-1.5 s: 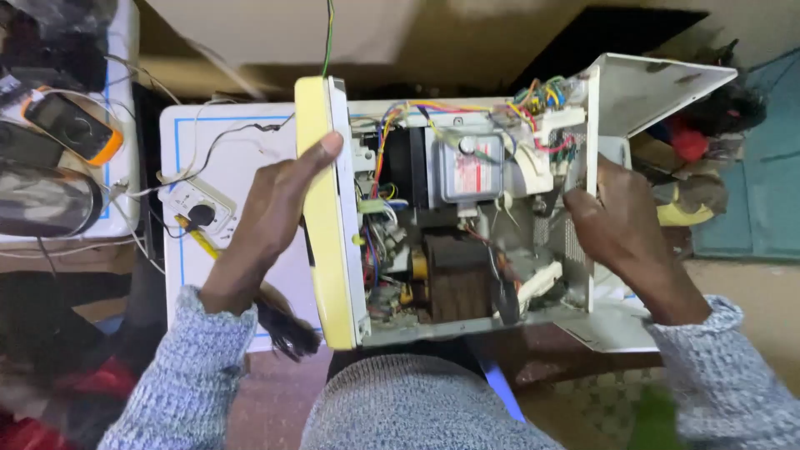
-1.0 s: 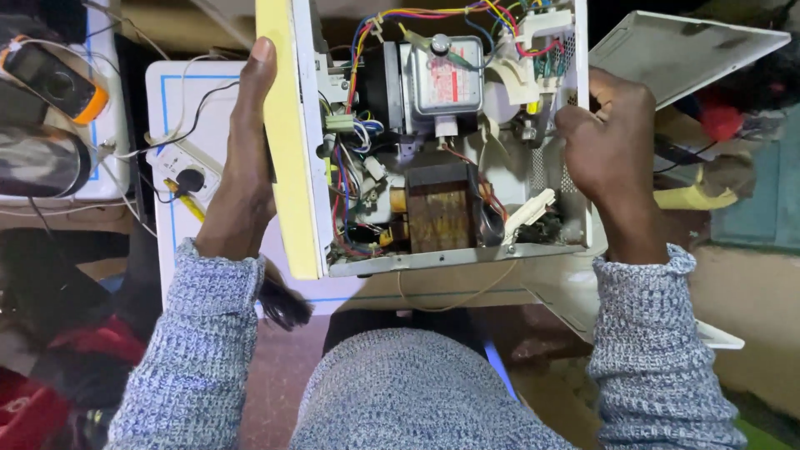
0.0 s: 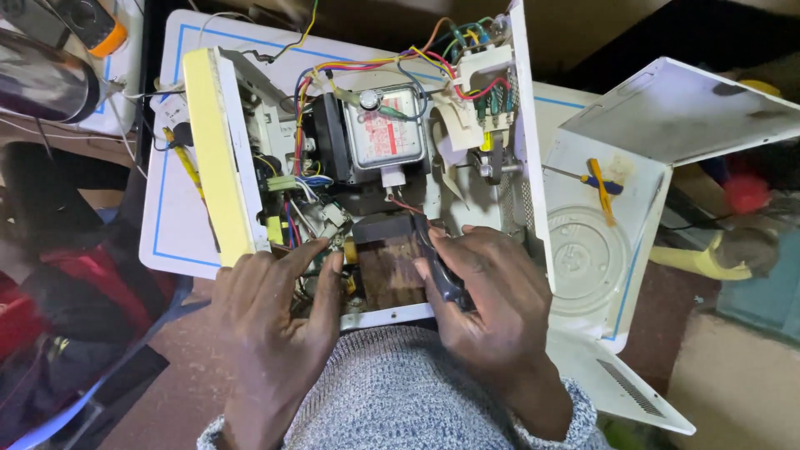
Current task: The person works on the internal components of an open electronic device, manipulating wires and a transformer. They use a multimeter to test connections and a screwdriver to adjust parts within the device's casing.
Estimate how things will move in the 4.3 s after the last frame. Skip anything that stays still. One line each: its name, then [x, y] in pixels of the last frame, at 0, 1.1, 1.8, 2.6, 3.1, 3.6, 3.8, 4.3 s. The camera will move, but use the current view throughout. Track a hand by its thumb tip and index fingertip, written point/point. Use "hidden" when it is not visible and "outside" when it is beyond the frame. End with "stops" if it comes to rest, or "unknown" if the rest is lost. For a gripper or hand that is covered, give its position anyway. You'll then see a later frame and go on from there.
left hand: [340, 257]/[326, 245] [369, 254]/[365, 236] [386, 286]/[376, 261] [506, 383]/[519, 357] outside/[604, 420] [529, 434]/[538, 406] [500, 432]/[509, 397] [479, 432]/[498, 396]
right hand: [424, 263]/[434, 238] [419, 255]/[425, 240] [409, 309]/[431, 269] [564, 345]/[509, 316] [562, 294]/[531, 316] [568, 267]/[560, 262] [551, 264]/[559, 259] [559, 262]/[560, 247]

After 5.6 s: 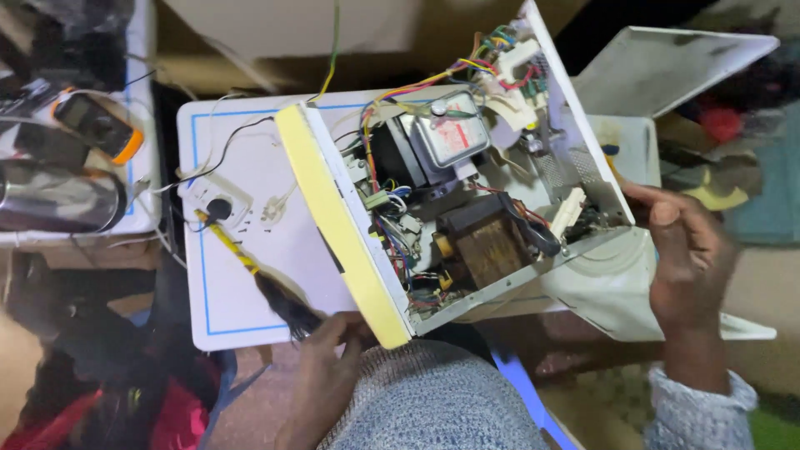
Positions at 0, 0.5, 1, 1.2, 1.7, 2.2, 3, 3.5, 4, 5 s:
open microwave oven with yellow front: [456, 194] [437, 192] [452, 206] [457, 205] [457, 207] [459, 198] stops
white plastic fuse holder: [568, 214] [568, 214] [568, 214] [568, 214] [568, 214] [568, 214] [568, 214] [568, 214] [568, 214] [549, 290]
left hand: [355, 338]/[370, 328] [395, 310]/[299, 209] [383, 253]/[327, 162] [404, 218]/[396, 160] [403, 224]/[413, 202] [433, 228]/[425, 198] [409, 243]/[400, 230] [407, 238]/[398, 228] [406, 236]/[399, 227] [409, 231]/[406, 222]
right hand: [648, 205]/[634, 190] [612, 232]/[610, 200] [601, 258]/[602, 253] [600, 258]/[602, 248] [593, 259]/[598, 240] [618, 245]/[612, 195] [567, 214]/[540, 193] [575, 218]/[542, 194] [600, 220]/[565, 232] [551, 271]/[548, 279]

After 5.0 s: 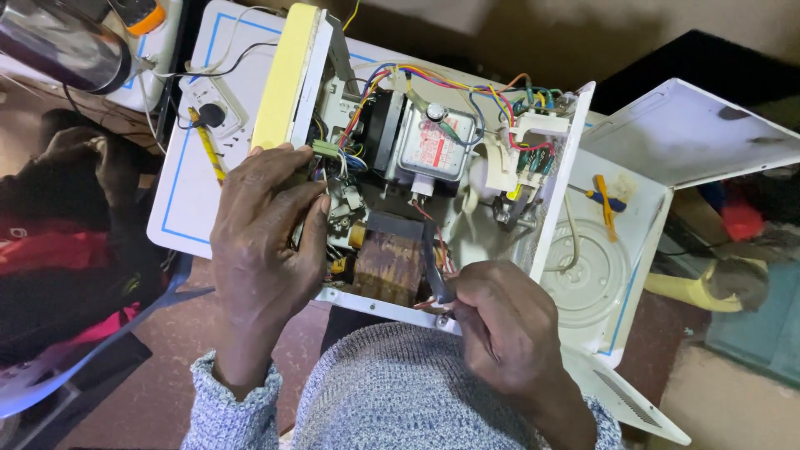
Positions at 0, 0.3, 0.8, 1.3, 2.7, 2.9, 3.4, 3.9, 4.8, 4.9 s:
black-sleeved transformer wire: [434, 265] [428, 269] [432, 270] [458, 253] [477, 218] [477, 222] [470, 225] [470, 227] [462, 252] [461, 252]
white plastic fuse holder: [448, 309] [447, 304] [445, 296] [443, 287] stops
left hand: [325, 193]/[327, 184] [367, 226]/[365, 208] [433, 257]/[428, 219] [437, 251]/[426, 207] [434, 239]/[420, 185] [432, 237]/[420, 184] [433, 241]/[426, 196] [431, 236]/[428, 197] [418, 252]/[454, 218] [419, 252]/[454, 218]
right hand: [463, 292]/[453, 298] [458, 295]/[460, 306] [446, 291]/[454, 293] [465, 276]/[490, 251] [502, 237]/[493, 210] [486, 239]/[489, 225] [484, 238]/[491, 250] [479, 239]/[493, 264] [464, 282]/[471, 264] [478, 281]/[468, 265]

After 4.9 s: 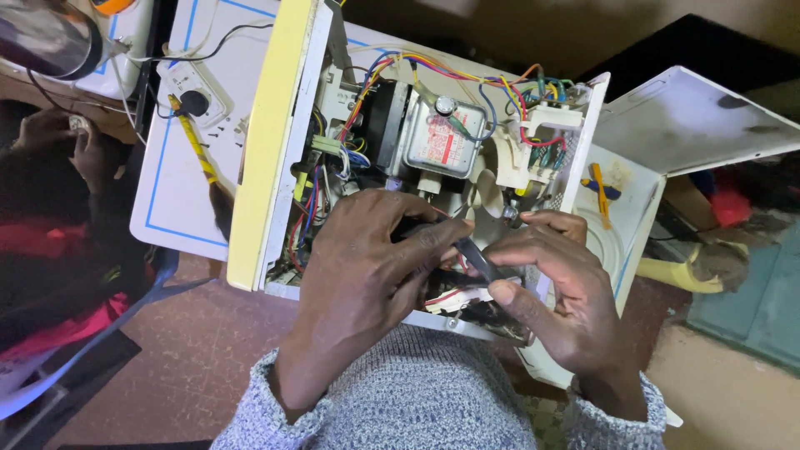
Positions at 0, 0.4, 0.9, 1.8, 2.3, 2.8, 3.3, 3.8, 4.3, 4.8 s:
black-sleeved transformer wire: [472, 256] [469, 253] [481, 250] [478, 251] [495, 273] [508, 280] [475, 274] [447, 283] [458, 282] [465, 277]
white plastic fuse holder: [455, 299] [455, 299] [473, 298] [477, 297] [475, 297] [488, 307] [476, 299] [466, 310] [474, 309] [480, 312]
left hand: [429, 257]/[466, 222] [436, 243]/[455, 210] [444, 241]/[434, 210] [440, 238]/[428, 215] [440, 241]/[436, 220] [439, 242]/[438, 222] [436, 240]/[433, 221] stops
right hand: [492, 287]/[479, 269] [466, 274]/[471, 278] [499, 301]/[490, 278] [492, 297]/[485, 281] [499, 281]/[488, 271] [504, 290]/[501, 273] [501, 327]/[510, 307] [503, 318]/[509, 312] [526, 322]/[518, 312] [533, 319]/[517, 309]

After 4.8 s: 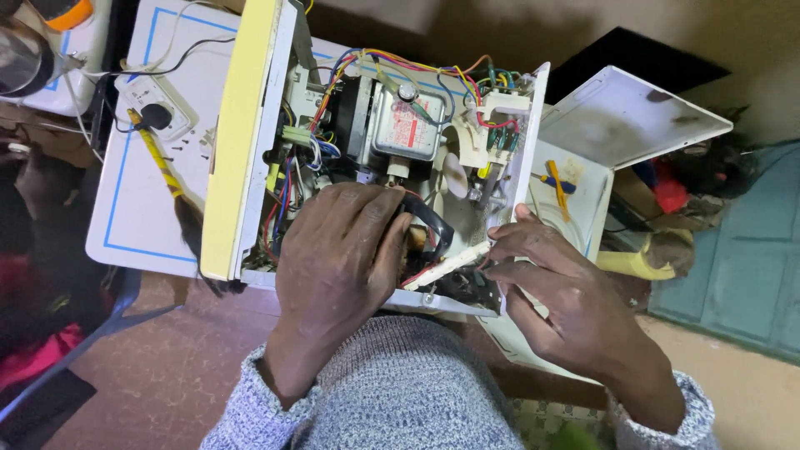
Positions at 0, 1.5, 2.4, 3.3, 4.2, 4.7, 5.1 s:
open microwave oven with yellow front: [381, 165] [381, 165] [374, 169] [375, 128] [387, 125] stops
black-sleeved transformer wire: [434, 221] [432, 223] [444, 170] stops
white plastic fuse holder: [450, 265] [442, 271] [539, 226] [539, 226] [474, 197] [470, 203] [457, 215]
left hand: [406, 214]/[399, 193] [396, 222]/[394, 199] [260, 193]/[206, 148] [385, 215]/[376, 202] [437, 231]/[451, 220] [440, 225]/[456, 211] [176, 279]/[173, 260]
right hand: [500, 283]/[485, 276] [467, 286]/[484, 290] [453, 312]/[491, 251] [463, 260]/[481, 214] [496, 208]/[486, 198] [494, 202]/[484, 197] [536, 214]/[528, 203]

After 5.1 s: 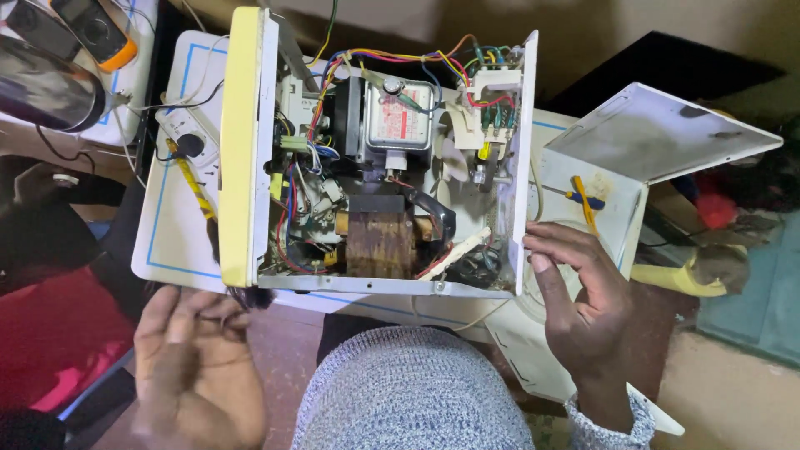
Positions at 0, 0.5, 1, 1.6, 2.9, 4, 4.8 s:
orange and black digital multimeter: hidden outside [149, 368] [393, 420] [231, 237] [225, 242] [225, 242]
red test probe: hidden hidden hidden hidden [662, 298] [233, 409] [276, 402]
black test probe with white tape: hidden hidden hidden hidden [697, 301] [396, 351] [332, 447]
left hand: [182, 324]/[181, 305] outside [163, 389]/[155, 318] outside/[290, 311] [177, 268]/[156, 223] [210, 393]/[182, 297] [278, 403]/[308, 399]
right hand: [535, 255]/[527, 242] [531, 260]/[529, 242] [527, 306]/[535, 277] [474, 440]/[455, 347] [733, 326]/[704, 280] [411, 375]/[403, 372] outside/[316, 411]

